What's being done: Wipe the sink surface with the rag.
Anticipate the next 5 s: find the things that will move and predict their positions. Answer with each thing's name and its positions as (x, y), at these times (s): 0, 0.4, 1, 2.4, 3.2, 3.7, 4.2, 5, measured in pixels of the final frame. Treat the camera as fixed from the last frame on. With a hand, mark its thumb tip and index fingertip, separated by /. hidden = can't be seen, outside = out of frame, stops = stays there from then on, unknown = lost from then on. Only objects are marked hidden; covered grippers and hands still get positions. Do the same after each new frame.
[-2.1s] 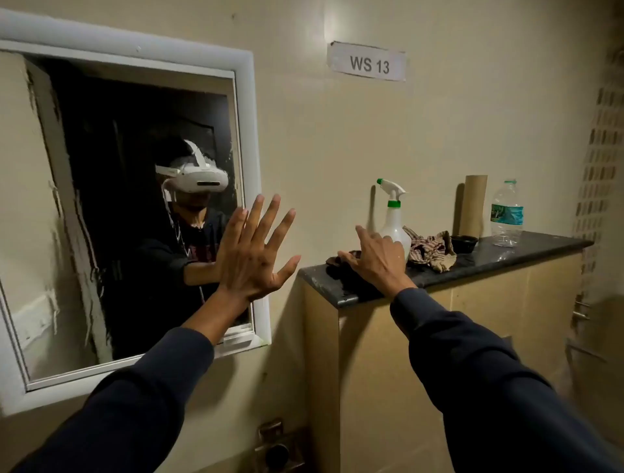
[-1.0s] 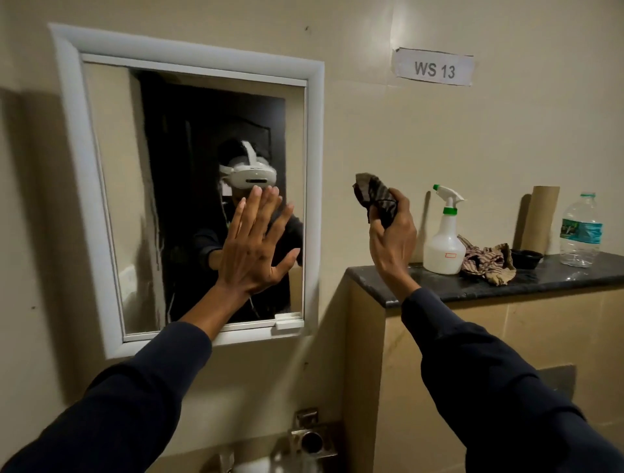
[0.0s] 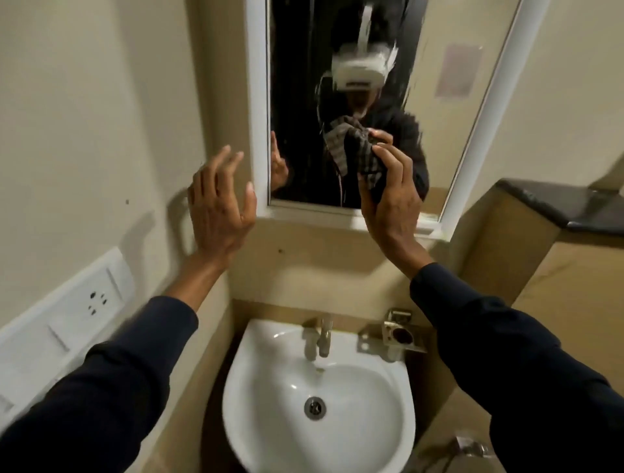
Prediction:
dark checkered rag: (355, 151) (288, 303) (262, 346) (241, 355) (220, 420) outside (377, 470) (401, 391)
left hand: (246, 190)/(235, 161) (218, 354)/(219, 336) (226, 422)/(229, 418) (224, 420)/(226, 414) (209, 405)/(219, 416) (223, 411)/(219, 414) (235, 411)/(227, 395) (240, 406)/(227, 390)
right hand: (359, 181)/(379, 154) (296, 320)/(296, 292) (280, 352)/(267, 335) (247, 351)/(238, 346) (230, 421)/(218, 417) outside outside/(385, 458) (410, 406)/(409, 385)

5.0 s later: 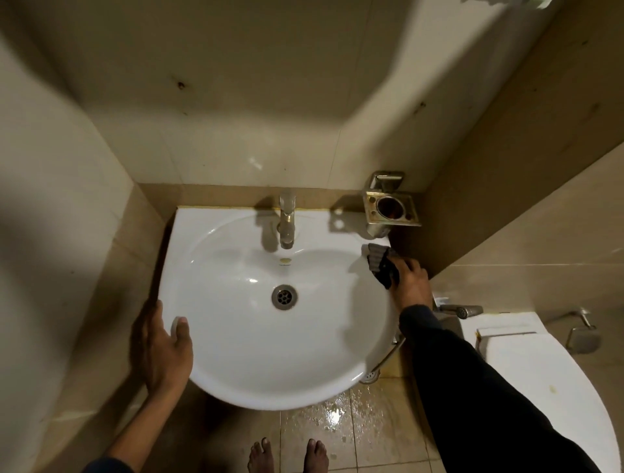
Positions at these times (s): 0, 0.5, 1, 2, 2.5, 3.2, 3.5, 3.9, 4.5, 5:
dark checkered rag: (383, 265) (367, 236) (324, 220) (307, 241) (259, 223) (241, 218) (218, 241) (282, 199) (282, 202) (284, 244)
left hand: (181, 319)/(158, 303) (179, 320)/(156, 304) (174, 315)/(151, 299) (165, 306)/(148, 286) (167, 307)/(149, 288) (159, 307)/(145, 292) (167, 300)/(149, 285) (249, 262)/(246, 248) (277, 254)/(279, 235) (248, 273)/(254, 243)
right hand: (393, 280)/(393, 257) (357, 253)/(372, 240) (317, 237)/(323, 220) (296, 272)/(304, 240) (250, 244)/(264, 233) (244, 234)/(238, 217) (228, 247)/(213, 231) (293, 207)/(282, 184) (298, 209)/(285, 191) (311, 255)/(286, 231)

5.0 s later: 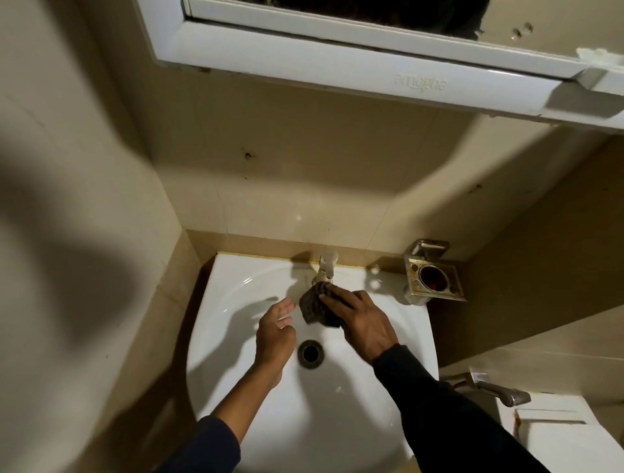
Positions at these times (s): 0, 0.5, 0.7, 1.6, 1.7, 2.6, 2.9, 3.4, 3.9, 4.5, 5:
dark checkered rag: (321, 305) (320, 304) (321, 291) (318, 325) (295, 326) (237, 265) (270, 270) (255, 281) (347, 322) (366, 280) (372, 283)
left hand: (282, 334)/(290, 301) (282, 338)/(293, 302) (280, 338)/(291, 300) (280, 334)/(288, 297) (274, 327)/(275, 296) (200, 340)/(193, 319) (195, 339)/(190, 316) (200, 339)/(195, 319) (288, 300)/(284, 281) (326, 299)/(329, 282) (326, 299)/(328, 280)
right hand: (347, 320)/(324, 293) (347, 318)/(327, 291) (336, 302)/(328, 278) (319, 325)/(302, 316) (300, 325)/(283, 320) (248, 272)/(245, 258) (279, 271)/(273, 264) (267, 294)/(260, 280) (376, 351)/(356, 315) (369, 312)/(365, 282) (366, 299)/(364, 270)

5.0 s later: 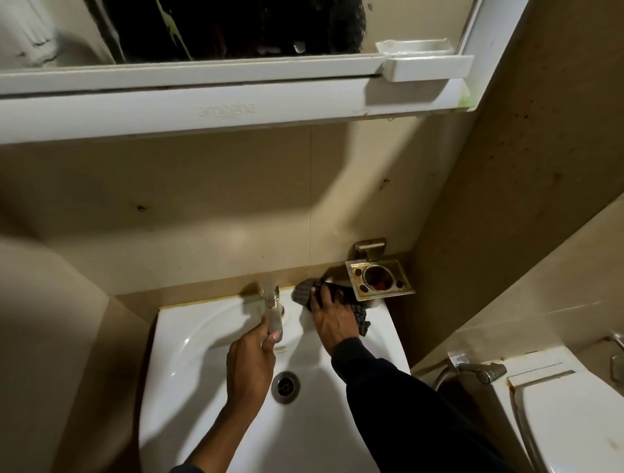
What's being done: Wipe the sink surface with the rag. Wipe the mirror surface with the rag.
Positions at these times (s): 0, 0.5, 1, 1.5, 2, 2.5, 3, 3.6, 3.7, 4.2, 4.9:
dark checkered rag: (327, 296) (342, 299) (376, 337) (378, 459) outside outside (143, 340) hidden hidden hidden hidden
left hand: (273, 330)/(273, 310) (273, 330)/(274, 310) (272, 328)/(274, 308) (199, 432)/(183, 399) outside/(137, 442) (140, 472)/(127, 448) (37, 370)/outside unknown
right hand: (324, 314)/(315, 285) (348, 318)/(338, 290) (395, 368)/(378, 332) outside/(386, 472) outside outside (175, 371)/(129, 329) unknown

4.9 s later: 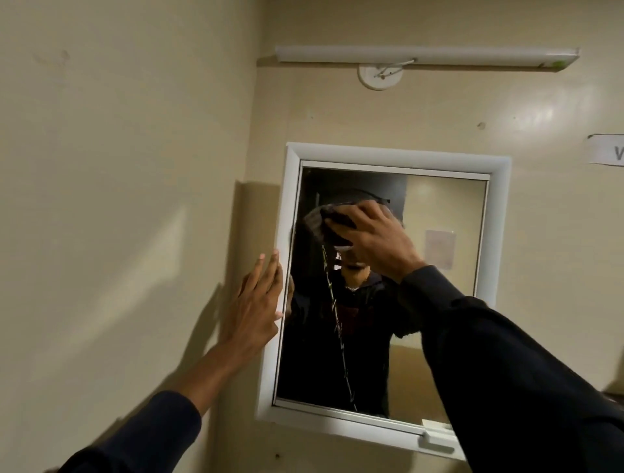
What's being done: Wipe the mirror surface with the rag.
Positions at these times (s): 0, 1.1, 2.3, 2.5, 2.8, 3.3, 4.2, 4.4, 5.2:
dark checkered rag: (329, 223) (355, 224) (406, 256) (463, 268) (360, 257) (337, 275) (287, 303) (332, 305) (286, 334)
left hand: (277, 327)/(280, 273) (276, 325)/(277, 271) (277, 323)/(279, 271) (276, 326)/(279, 272) (279, 323)/(280, 270) (277, 322)/(278, 270) (260, 318)/(278, 268) (274, 322)/(280, 268) (270, 318)/(281, 268)
right hand: (355, 244)/(335, 217) (377, 250)/(375, 219) (412, 284)/(420, 254) (453, 287)/(460, 278) (352, 292)/(356, 260) (351, 304)/(352, 274) (284, 333)/(287, 301) (339, 335)/(335, 304) (281, 359)/(287, 327)

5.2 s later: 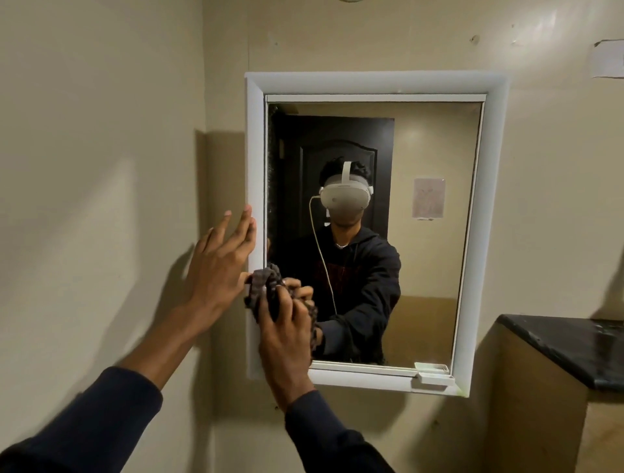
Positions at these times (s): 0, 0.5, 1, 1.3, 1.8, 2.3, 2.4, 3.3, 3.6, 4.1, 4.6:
dark checkered rag: (268, 294) (409, 298) (300, 322) (267, 353) (383, 372) (312, 359) (299, 353) (310, 340) (305, 279) (336, 178) (361, 321)
left hand: (249, 278)/(254, 223) (252, 286)/(252, 227) (256, 285)/(253, 224) (256, 282)/(254, 222) (253, 289)/(253, 228) (256, 287)/(253, 224) (256, 285)/(252, 225) (224, 281)/(243, 231) (224, 283)/(244, 231) (225, 287)/(244, 233) (228, 288)/(243, 234)
right hand: (266, 319)/(268, 286) (404, 322)/(405, 306) (306, 350)/(299, 325) (275, 370)/(265, 349) (391, 410)/(375, 373) (305, 381)/(292, 364) (295, 372)/(282, 356) (305, 360)/(293, 345) (311, 292)/(300, 273) (356, 205)/(335, 184) (364, 332)/(344, 318)

